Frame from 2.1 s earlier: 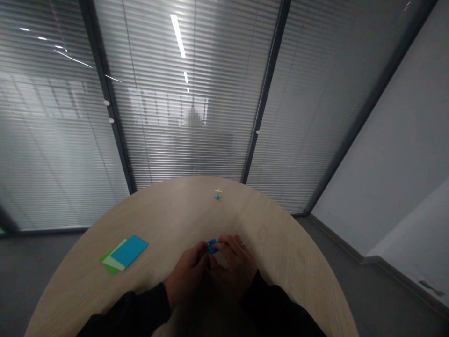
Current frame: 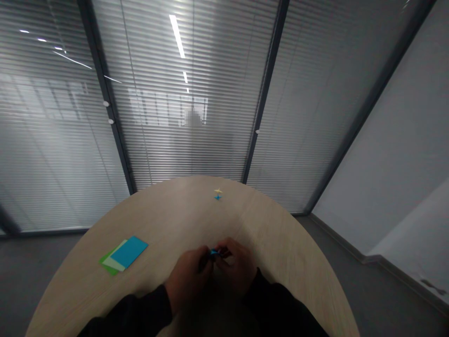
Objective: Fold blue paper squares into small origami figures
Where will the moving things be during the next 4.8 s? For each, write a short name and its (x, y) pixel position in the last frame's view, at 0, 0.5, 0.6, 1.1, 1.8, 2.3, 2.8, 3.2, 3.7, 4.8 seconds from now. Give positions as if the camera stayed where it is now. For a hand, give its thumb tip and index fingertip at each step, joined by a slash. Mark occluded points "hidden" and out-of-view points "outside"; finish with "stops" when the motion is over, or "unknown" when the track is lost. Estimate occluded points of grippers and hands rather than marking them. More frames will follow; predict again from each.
left hand: (210, 261)/(212, 266) (212, 257)/(213, 261) (212, 258)/(212, 262) (214, 251)/(216, 253) (211, 249)/(213, 249) (211, 250)/(213, 248) (216, 257)/(213, 252) (217, 258)/(213, 254) (216, 258)/(214, 255) (213, 253)/(212, 251)

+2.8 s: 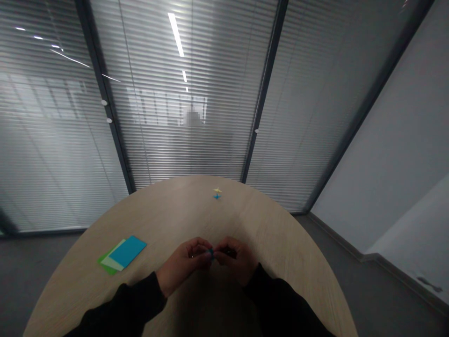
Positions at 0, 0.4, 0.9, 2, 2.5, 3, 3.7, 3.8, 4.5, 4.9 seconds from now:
right hand: (213, 254)/(215, 255) (217, 257)/(214, 258) (223, 252)/(220, 250) (219, 252)/(218, 244) (216, 252)/(216, 249) (214, 255)/(216, 251) (216, 254)/(220, 251) (217, 255)/(220, 251) (216, 255)/(219, 253) (217, 252)/(220, 250)

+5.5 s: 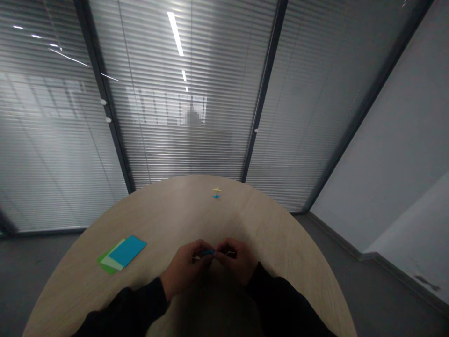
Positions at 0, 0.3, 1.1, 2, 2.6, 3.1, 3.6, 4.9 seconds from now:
left hand: (213, 255)/(214, 255) (212, 249)/(211, 256) (211, 246)/(209, 253) (212, 253)/(213, 249) (214, 256)/(217, 252) stops

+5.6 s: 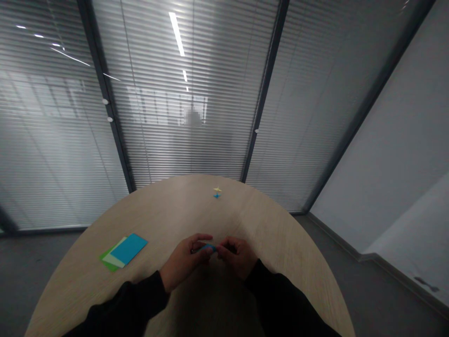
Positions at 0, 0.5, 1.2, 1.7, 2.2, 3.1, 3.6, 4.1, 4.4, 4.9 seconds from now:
left hand: (213, 248)/(214, 241) (215, 250)/(214, 250) (214, 247)/(214, 253) (212, 248)/(211, 258) (213, 251)/(213, 245) (210, 243)/(214, 240) (209, 242)/(214, 238) (211, 246)/(214, 239) (212, 251)/(214, 241) (211, 251)/(215, 243)
right hand: (216, 247)/(219, 253) (215, 247)/(218, 254) (215, 248)/(219, 256) (216, 250)/(215, 250) (222, 249)/(217, 248) (215, 248)/(211, 249) (216, 246)/(215, 246) (216, 247)/(216, 250) (211, 250)/(211, 251) (214, 249)/(214, 243)

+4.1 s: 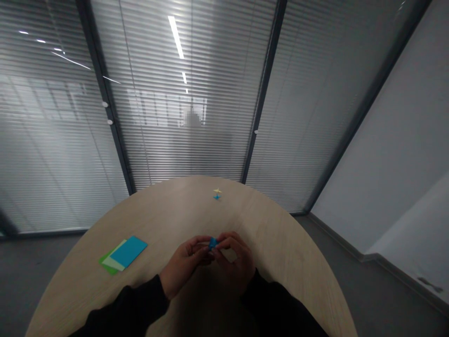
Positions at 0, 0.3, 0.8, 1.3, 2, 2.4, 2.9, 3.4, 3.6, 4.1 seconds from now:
left hand: (211, 248)/(214, 240) (212, 253)/(214, 243) (211, 253)/(215, 244) (210, 252)/(215, 244) (207, 250)/(215, 243) (208, 250)/(215, 243) (211, 250)/(216, 245) (211, 247)/(212, 248) (210, 244)/(210, 241) (215, 251)/(214, 250)
right hand: (216, 249)/(216, 252) (211, 252)/(211, 253) (214, 251)/(214, 245) (213, 253)/(211, 249) (215, 250)/(214, 245) (213, 249)/(214, 243) (214, 246)/(216, 243) (214, 247)/(216, 244) (212, 250)/(214, 246) (214, 248)/(217, 240)

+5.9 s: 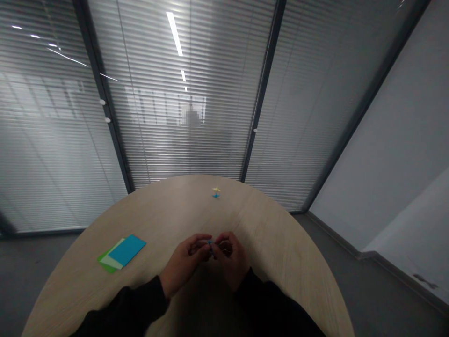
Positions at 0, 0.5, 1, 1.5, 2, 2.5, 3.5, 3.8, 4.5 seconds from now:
small folded blue origami paper: (210, 247) (210, 245) (210, 243) (213, 240) (211, 243) (210, 243) (210, 249) (210, 250) (212, 257)
left hand: (211, 247)/(214, 240) (205, 238)/(205, 241) (208, 242)/(206, 245) (208, 243)/(205, 246) (209, 247)/(204, 247) (211, 248)/(211, 242) (211, 245)/(209, 253) (212, 247)/(208, 254) (213, 248)/(212, 254)
right hand: (211, 244)/(216, 243) (210, 252)/(212, 244) (214, 246)/(213, 247) (214, 244)/(219, 235) (211, 247)/(214, 240) (211, 248)/(214, 239) (211, 253)/(212, 242) (210, 253)/(212, 246) (211, 247)/(214, 250)

